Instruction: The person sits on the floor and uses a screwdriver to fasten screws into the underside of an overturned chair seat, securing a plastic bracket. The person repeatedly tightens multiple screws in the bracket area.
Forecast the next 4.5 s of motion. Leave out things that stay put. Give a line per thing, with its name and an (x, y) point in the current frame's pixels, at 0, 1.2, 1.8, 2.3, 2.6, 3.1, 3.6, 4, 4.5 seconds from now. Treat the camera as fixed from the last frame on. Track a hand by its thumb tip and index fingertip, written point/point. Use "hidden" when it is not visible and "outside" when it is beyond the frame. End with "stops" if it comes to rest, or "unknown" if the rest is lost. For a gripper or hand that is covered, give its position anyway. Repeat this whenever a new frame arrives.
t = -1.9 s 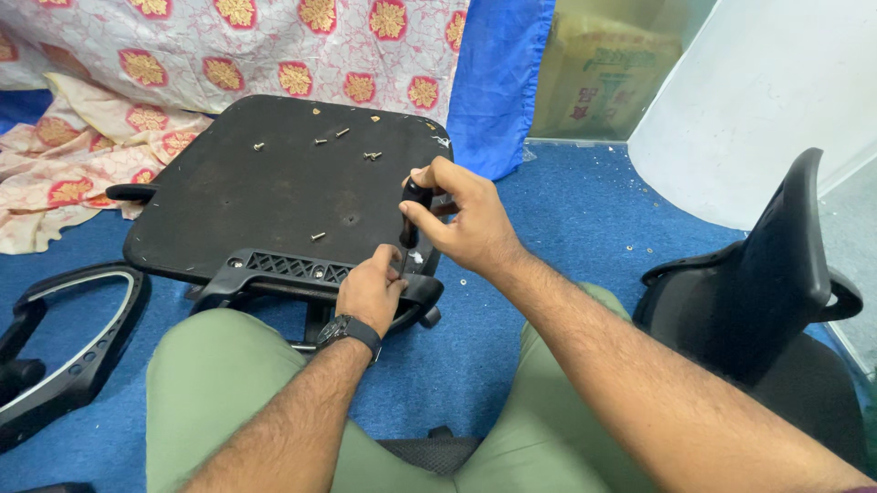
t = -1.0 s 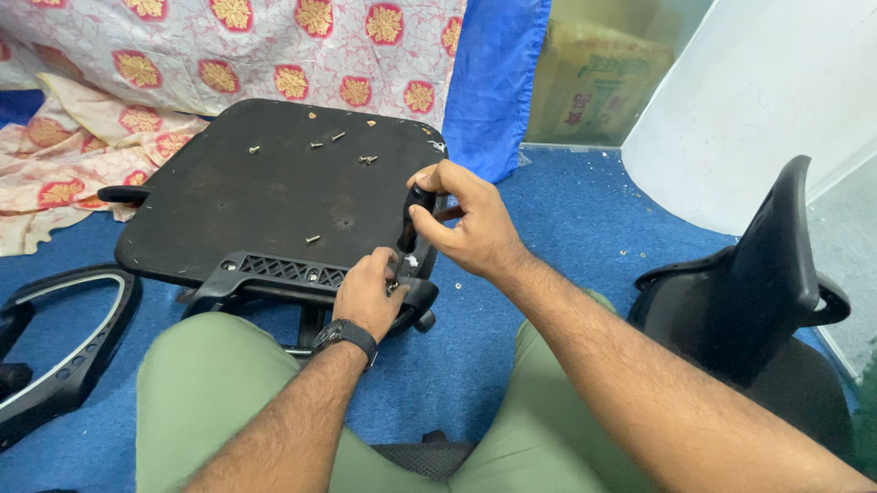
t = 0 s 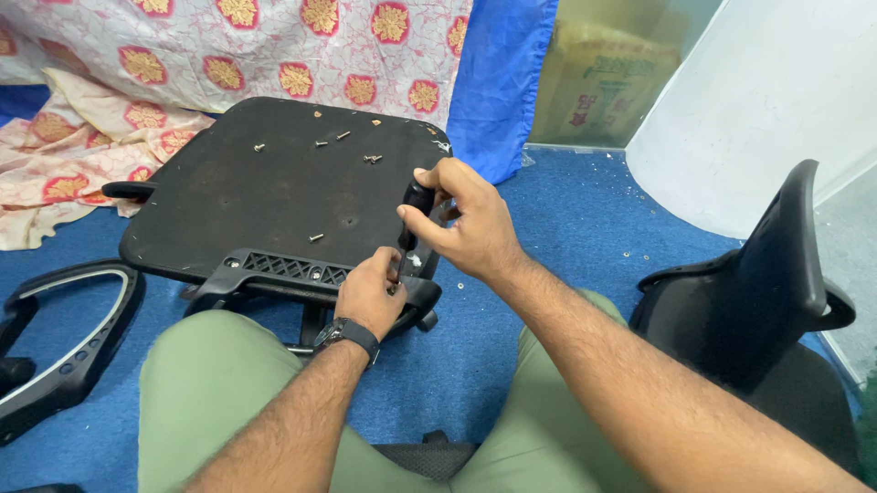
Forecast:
left hand: (403, 285)/(397, 261) (402, 284)/(397, 272) (400, 286)/(401, 267) (400, 286)/(399, 266) (399, 286)/(399, 274) (408, 284)/(393, 283) (406, 288)/(394, 283) (403, 286)/(402, 275) (404, 287)/(402, 263)
right hand: (405, 213)/(431, 192) (411, 209)/(432, 186) (396, 214)/(434, 193) (387, 214)/(418, 189) (386, 213)/(423, 191) (394, 209)/(414, 185) (410, 205)/(423, 182) (401, 208)/(442, 191) (398, 210)/(432, 196)

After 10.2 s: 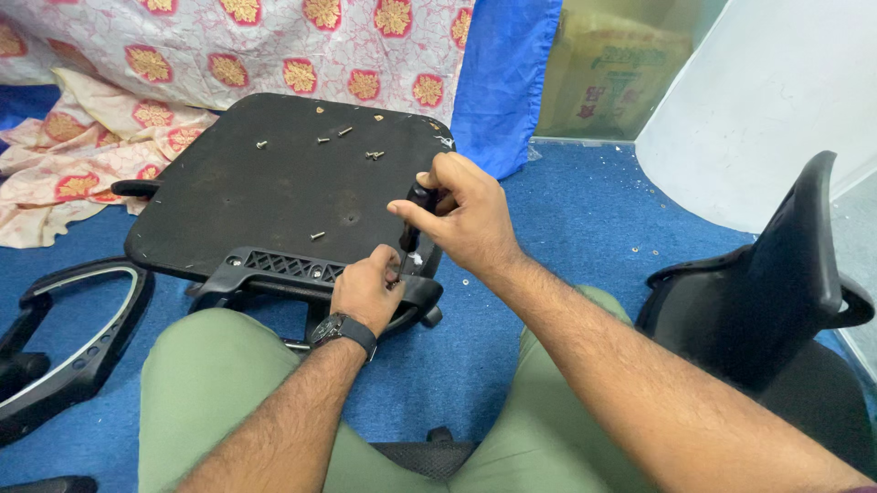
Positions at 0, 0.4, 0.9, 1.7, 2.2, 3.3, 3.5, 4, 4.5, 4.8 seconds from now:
black-handled screwdriver: (411, 229) (409, 228) (410, 224) (410, 224) (411, 226) (403, 228) (403, 229) (400, 230) (393, 233) (392, 233)
right hand: (394, 208)/(439, 193) (392, 204)/(429, 195) (409, 202)/(422, 185) (412, 200)/(423, 176) (405, 204)/(433, 183) (403, 201)/(411, 185) (395, 207)/(412, 190) (396, 213)/(409, 192) (396, 219)/(397, 193) (396, 217)/(395, 192)

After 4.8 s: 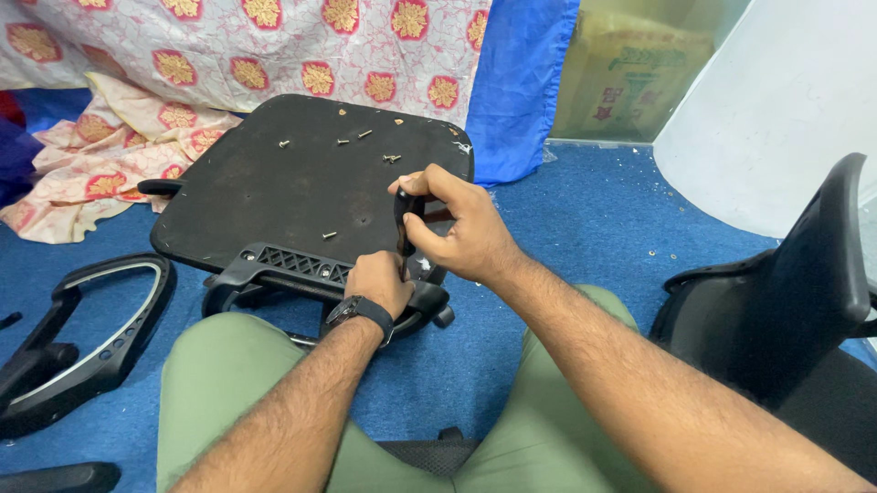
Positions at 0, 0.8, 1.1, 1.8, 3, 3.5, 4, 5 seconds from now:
right hand: (411, 217)/(410, 193) (393, 219)/(429, 192) (412, 217)/(420, 184) (419, 207)/(417, 181) (413, 209)/(426, 195) (409, 208)/(421, 190) (411, 204)/(398, 168) (407, 219)/(406, 178)

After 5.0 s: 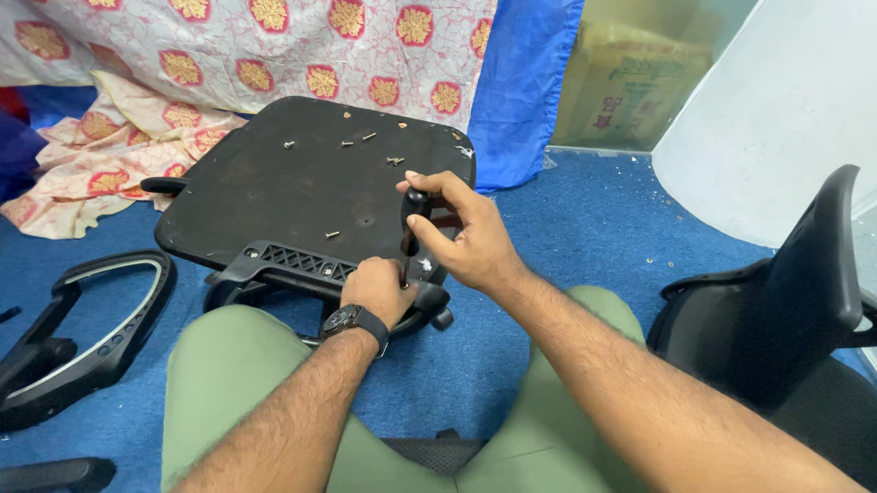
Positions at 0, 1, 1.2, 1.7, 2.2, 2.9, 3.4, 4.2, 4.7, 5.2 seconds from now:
black-handled screwdriver: (411, 233) (402, 221) (397, 224) (398, 223) (402, 247) (404, 246) (428, 248) (420, 247) (412, 239) (415, 239)
left hand: (412, 287)/(398, 281) (421, 232)/(385, 167) (415, 231)/(395, 154) (410, 199)/(405, 165) (406, 194)/(414, 224) (412, 197)/(411, 246) (468, 225)/(443, 221) (445, 205)/(415, 214) (401, 177)/(420, 217) (454, 184)/(436, 216)
right hand: (410, 223)/(409, 182) (443, 249)/(438, 248) (439, 282)/(448, 278) (416, 327)/(433, 302) stops

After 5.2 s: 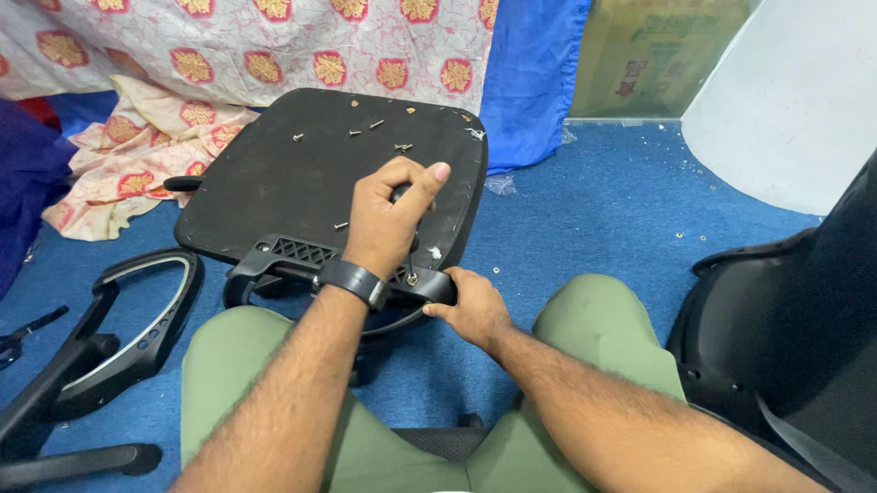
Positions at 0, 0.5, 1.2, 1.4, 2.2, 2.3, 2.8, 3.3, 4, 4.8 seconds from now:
black-handled screwdriver: (408, 227) (392, 238) (394, 219) (402, 228) (421, 225) (412, 220) (417, 225) (398, 234) (401, 228) (403, 227)
left hand: (445, 168)/(430, 203) (412, 189)/(417, 232) (408, 175)/(412, 186) (416, 193)/(431, 217) (457, 199)/(442, 189) (440, 187)/(427, 167) (435, 196)/(439, 208) (398, 191)/(406, 205) (422, 197)/(429, 226) (441, 180)/(406, 199)
right hand: (429, 311)/(444, 283) (423, 309)/(436, 288) (422, 311)/(438, 286) (423, 312)/(436, 291) (423, 312)/(435, 289) (426, 312)/(437, 289) (423, 320)/(434, 296) (446, 282)/(430, 282) (475, 270)/(465, 270) (478, 271)/(468, 270)

